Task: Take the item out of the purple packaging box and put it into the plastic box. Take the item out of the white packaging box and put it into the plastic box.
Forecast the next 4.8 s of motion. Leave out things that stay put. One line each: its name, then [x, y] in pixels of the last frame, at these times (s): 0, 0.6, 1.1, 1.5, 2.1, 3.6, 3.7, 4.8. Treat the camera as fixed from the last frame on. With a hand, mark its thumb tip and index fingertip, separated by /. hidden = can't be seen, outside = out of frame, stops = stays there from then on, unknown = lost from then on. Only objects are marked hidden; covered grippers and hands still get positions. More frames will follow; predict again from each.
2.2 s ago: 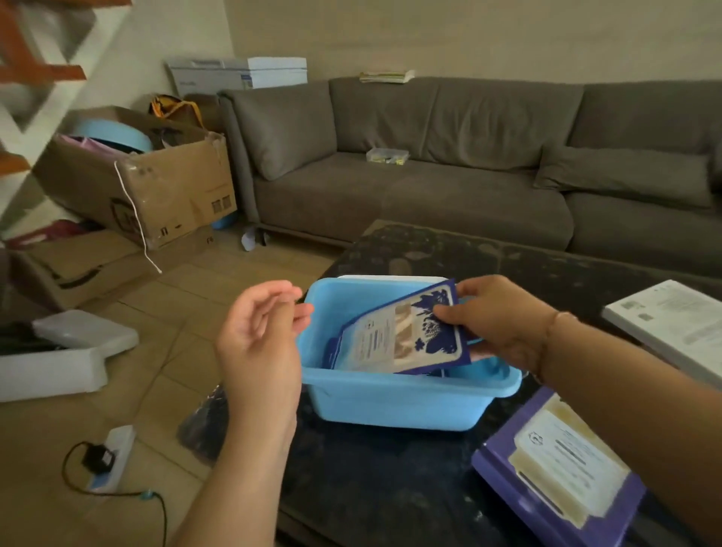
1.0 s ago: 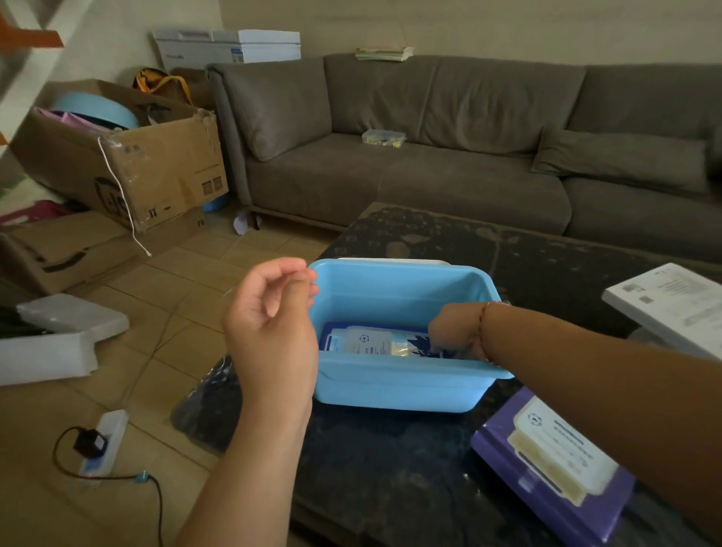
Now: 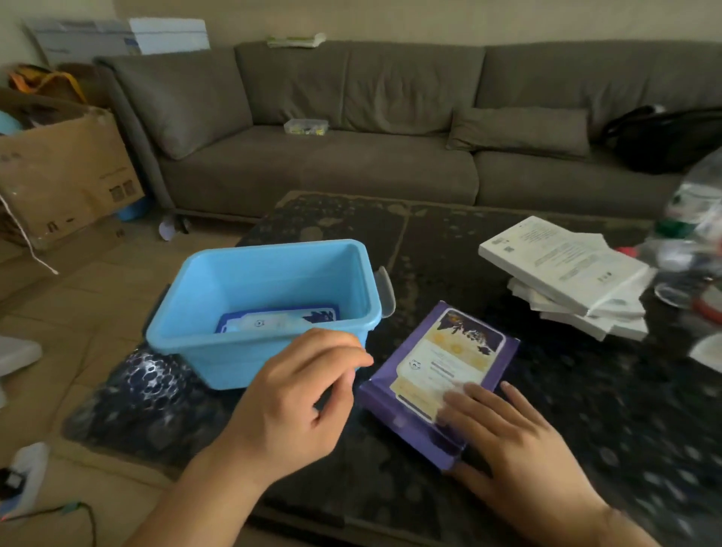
purple packaging box: [442, 376] [488, 370] [477, 374] [467, 373] [475, 390] [434, 273] stops
white packaging box: [562, 263] [562, 263] [562, 263] [562, 263] [562, 263] [541, 266] [543, 269] [452, 449]
left hand: [346, 361]/[360, 357] [429, 297]/[455, 281] [444, 318]/[441, 312] [452, 327]/[443, 323] [472, 353]/[462, 355] [527, 320]/[534, 316] [523, 320]/[530, 316] [479, 393]/[483, 380]
right hand: [444, 475]/[432, 432] [600, 328]/[557, 310] [542, 340]/[542, 329] [509, 346]/[504, 331] [484, 393]/[476, 343] [582, 292]/[569, 308] [581, 296]/[574, 308] [498, 393]/[492, 355]

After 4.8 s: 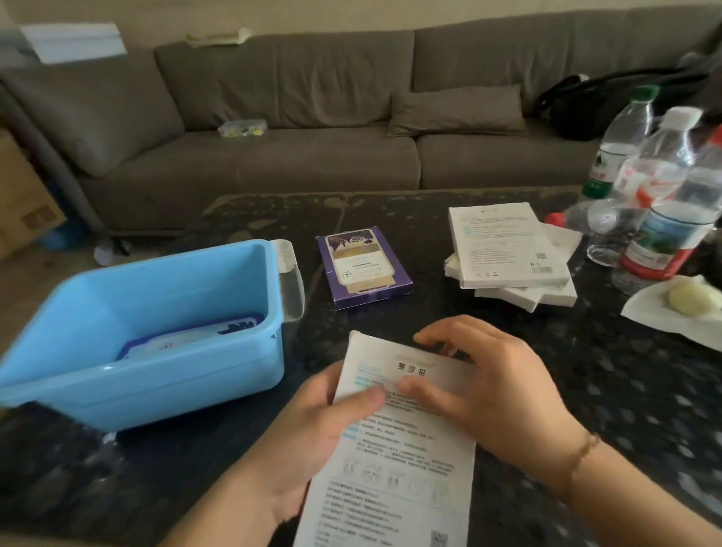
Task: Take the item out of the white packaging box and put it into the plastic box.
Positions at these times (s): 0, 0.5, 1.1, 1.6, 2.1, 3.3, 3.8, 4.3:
white packaging box: [393, 451] [371, 447] [374, 444] [383, 433] [381, 431] [385, 425] [386, 424] [404, 418]
left hand: [391, 392]/[400, 376] [370, 393]/[383, 374] [373, 388]/[381, 369] [372, 368]/[378, 351] [369, 368]/[376, 351] [370, 362]/[378, 337] [386, 359]/[389, 328] [380, 379]/[409, 350]
right hand: [399, 392]/[404, 347] [379, 376]/[382, 345] [400, 371]/[396, 354] [395, 352]/[395, 359] [407, 341]/[405, 342] [391, 360]/[394, 337] [419, 340]/[409, 341] [465, 265]/[454, 289]

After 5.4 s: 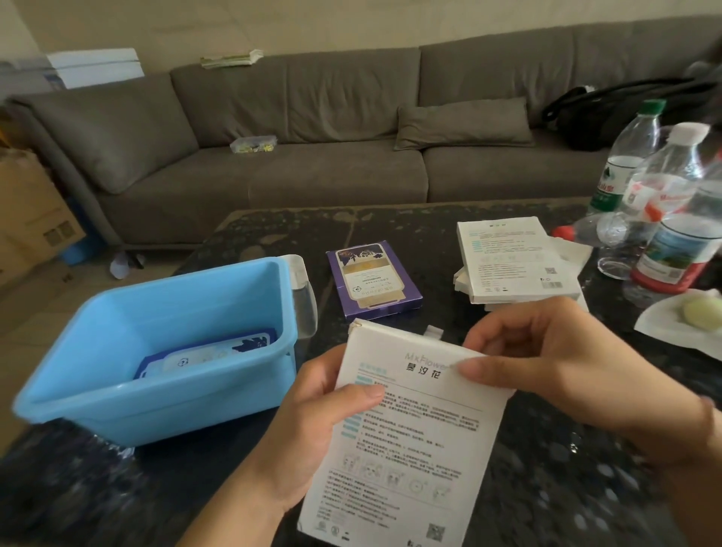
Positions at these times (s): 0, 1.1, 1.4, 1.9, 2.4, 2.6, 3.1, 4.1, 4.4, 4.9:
white packaging box: [404, 434] [398, 439] [418, 384] [427, 344] [404, 384] [416, 409] [432, 418] [418, 422] stops
white face mask sachet: hidden hidden hidden hidden hidden hidden hidden [75, 526] [48, 312] [148, 351]
left hand: [389, 393]/[409, 368] [408, 420]/[405, 373] [397, 350]/[406, 323] [415, 339]/[374, 313] [383, 396]/[386, 397] [364, 431]/[378, 485] [385, 481]/[406, 467] [61, 508]/[140, 435] [66, 308]/[54, 301] [123, 309]/[124, 287]
right hand: [462, 370]/[459, 359] [451, 336]/[464, 350] [476, 314]/[480, 321] [494, 373]/[479, 369] [414, 406]/[422, 438] [382, 456]/[409, 490] [375, 498]/[415, 531] [269, 413]/[279, 345] [206, 272]/[198, 258] [202, 334]/[200, 320]

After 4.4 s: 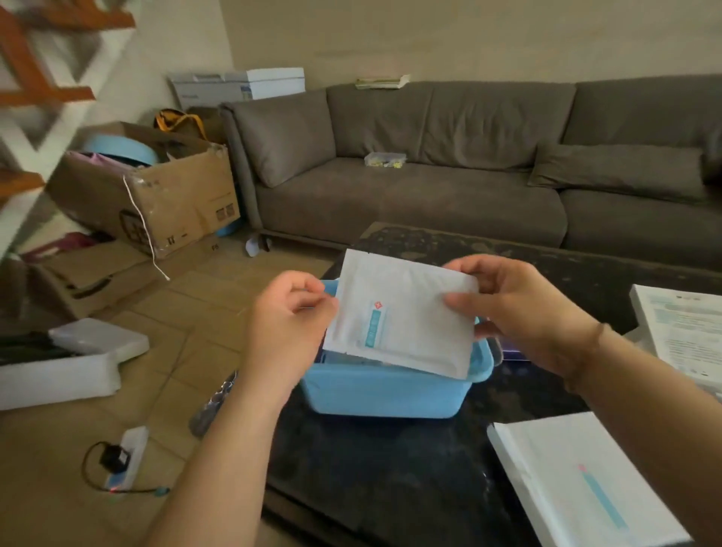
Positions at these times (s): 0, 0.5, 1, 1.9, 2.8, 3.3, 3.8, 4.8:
white packaging box: [587, 483] [587, 483] [587, 483] [621, 459] [598, 443] [626, 470] [600, 477] [600, 477]
white face mask sachet: [403, 314] [368, 343] [400, 364] [400, 364] [400, 364] [400, 364] [400, 364] hidden
white face mask sachet: hidden hidden hidden hidden hidden [522, 516] [470, 375] [364, 356]
left hand: [335, 297]/[331, 291] [341, 301]/[345, 284] [395, 299]/[398, 293] [566, 512]/[595, 469] [605, 528]/[637, 520] [469, 496]/[494, 509] [415, 386]/[415, 368] [283, 287]/[299, 281]
right hand: [443, 294]/[434, 280] [386, 336]/[381, 322] [395, 323]/[392, 302] [581, 473]/[599, 432] [631, 469]/[660, 445] [588, 535]/[579, 509] [518, 368]/[507, 338] [407, 348]/[409, 354]

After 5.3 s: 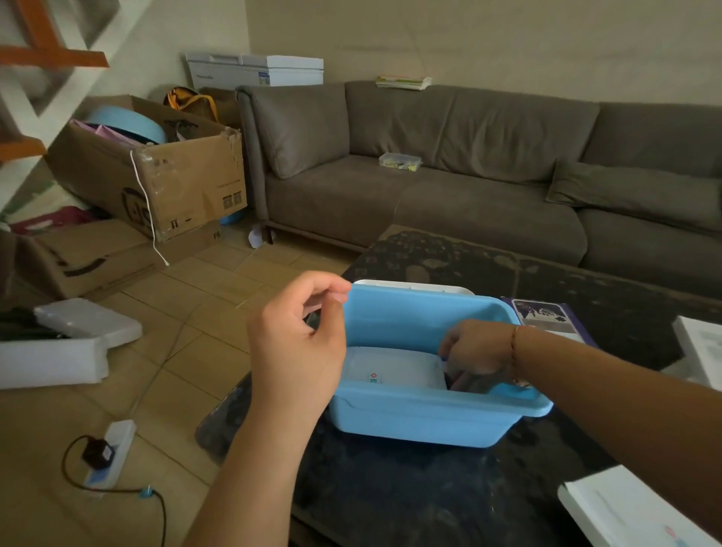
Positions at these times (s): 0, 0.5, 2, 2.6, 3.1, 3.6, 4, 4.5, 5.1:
white packaging box: [632, 513] [632, 513] [658, 502] [641, 516] stops
white face mask sachet: hidden hidden outside outside [457, 324] [402, 366] [397, 371] [390, 374] [413, 371]
left hand: [327, 293]/[351, 287] [490, 389]/[492, 405] outside outside [332, 307]/[364, 286] [352, 293]/[368, 282] [348, 295]/[362, 284] [353, 295]/[366, 287] [359, 291]/[373, 283]
right hand: [450, 369]/[441, 368] outside/[633, 519] outside outside/[660, 474] [482, 309]/[492, 267] [413, 368]/[424, 334] [421, 379]/[421, 355] [383, 387]/[382, 352] [389, 357]/[371, 330]

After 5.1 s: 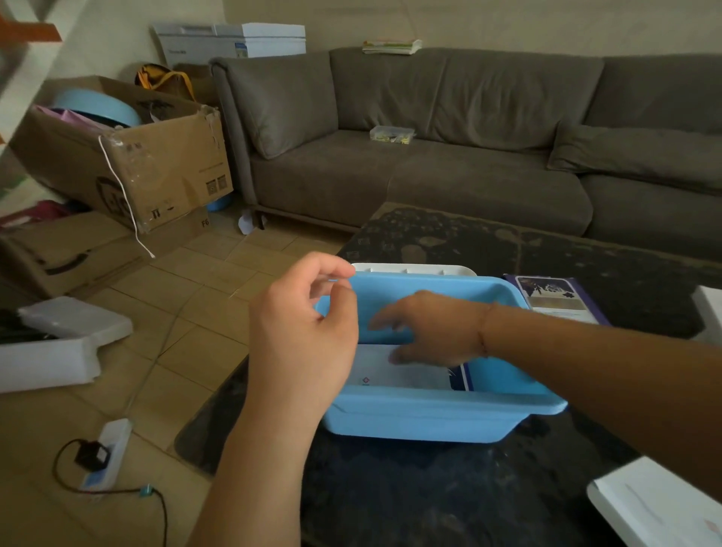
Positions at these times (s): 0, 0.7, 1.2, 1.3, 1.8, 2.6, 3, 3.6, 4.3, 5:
white packaging box: [654, 508] [663, 496] [654, 457] [661, 461] [683, 471] [668, 491] stops
white face mask sachet: hidden hidden hidden hidden outside outside [544, 326] [403, 352] [389, 367] [486, 391]
left hand: [342, 281]/[358, 270] outside outside outside outside outside [411, 348]/[422, 322] [309, 271]/[321, 255] [304, 266]/[309, 254] [472, 337]/[477, 340]
right hand: [383, 351]/[362, 321] outside outside outside outside [721, 515]/[655, 487] [581, 293]/[574, 253] [419, 329]/[419, 300] [445, 346]/[418, 355] outside/[632, 494]

